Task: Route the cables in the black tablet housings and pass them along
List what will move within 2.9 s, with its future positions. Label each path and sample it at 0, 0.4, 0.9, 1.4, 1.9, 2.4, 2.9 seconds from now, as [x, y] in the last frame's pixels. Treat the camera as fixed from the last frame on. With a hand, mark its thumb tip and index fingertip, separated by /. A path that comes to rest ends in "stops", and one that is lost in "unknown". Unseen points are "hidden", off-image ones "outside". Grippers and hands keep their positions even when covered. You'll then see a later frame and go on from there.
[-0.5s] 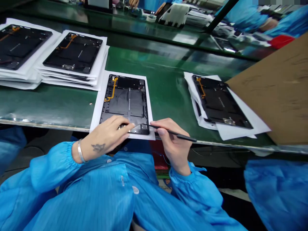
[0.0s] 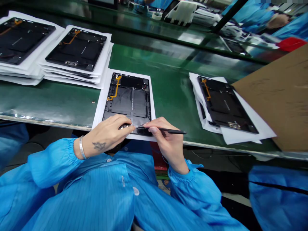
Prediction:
black tweezers: [165, 130] [161, 131] [163, 123] [177, 122] [175, 128] [178, 126] [174, 132]
right hand: [150, 125]/[144, 127] [148, 127]/[142, 128] [146, 126]/[141, 128] [160, 122]/[155, 124] [160, 126]/[153, 128] [163, 124]/[156, 125] [158, 127]/[151, 127]

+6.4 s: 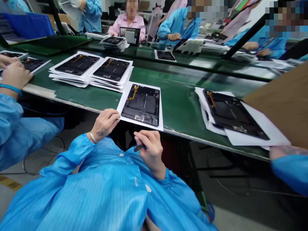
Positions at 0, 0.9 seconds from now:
black tweezers: [140, 147] [134, 130]
right hand: [137, 136]/[134, 133] [135, 121]/[133, 120]

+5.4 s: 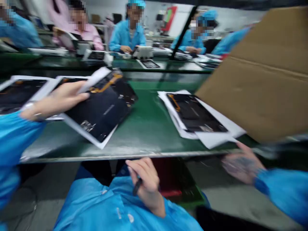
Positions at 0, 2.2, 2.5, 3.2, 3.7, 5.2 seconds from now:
black tablet housing on white sheet: [100, 106] [66, 94] stops
black tablet housing on white sheet: [195, 113] [195, 113] [195, 113] [199, 114] [209, 110] [170, 109]
black tweezers: [137, 186] [203, 141] hidden hidden hidden [157, 144]
right hand: [130, 166]/[125, 163] [208, 144]/[200, 140] [200, 132]/[205, 124] [220, 145]/[208, 136] [205, 139]/[202, 136] [163, 132]/[154, 132]

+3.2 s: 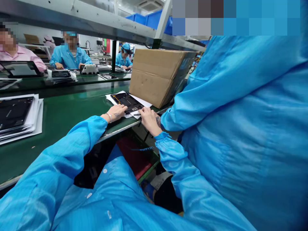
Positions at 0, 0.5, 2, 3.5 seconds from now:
black tablet housing on white sheet: [128, 102] [130, 98] [110, 103] [75, 127]
black tweezers: hidden hidden [110, 127] [81, 142]
left hand: [126, 115]/[126, 110] [132, 110]/[132, 105] [107, 100]/[105, 102] [45, 159]/[48, 156]
right hand: [144, 116]/[139, 114] [138, 116]/[136, 115] [110, 118]/[106, 121] [89, 133]/[74, 141]

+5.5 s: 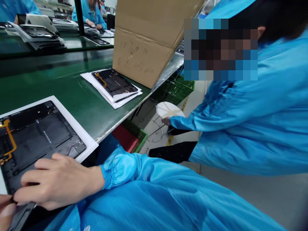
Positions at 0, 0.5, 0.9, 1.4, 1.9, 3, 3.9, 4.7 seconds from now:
black tweezers: [23, 215] [27, 215] [49, 199] [47, 195] [48, 202] [47, 207] [46, 188] [53, 201]
right hand: [34, 186]/[15, 195] [32, 188]/[34, 191] [43, 188]/[40, 186] [29, 192]/[31, 189] [38, 189]/[37, 192] [41, 187]/[36, 190] [22, 187]/[25, 192] [41, 182]/[24, 194]

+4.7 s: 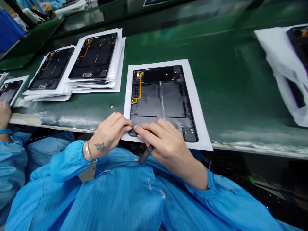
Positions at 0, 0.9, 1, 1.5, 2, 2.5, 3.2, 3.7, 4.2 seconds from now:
black tweezers: [146, 153] [140, 155] [140, 155] [148, 139] hidden hidden hidden hidden [183, 164]
left hand: [130, 127]/[131, 129] [120, 133]/[130, 128] [120, 134]/[131, 128] [130, 134]/[135, 120] [135, 136]/[141, 118] [136, 136]/[141, 118] [136, 136]/[141, 118] [136, 136]/[140, 118] [135, 136]/[135, 128]
right hand: [145, 133]/[135, 130] [141, 136]/[133, 130] [142, 136]/[134, 129] [143, 143]/[141, 117] [149, 134]/[134, 128] [143, 132]/[133, 129] [147, 132]/[136, 128] [143, 132]/[133, 128] [169, 161]/[144, 138]

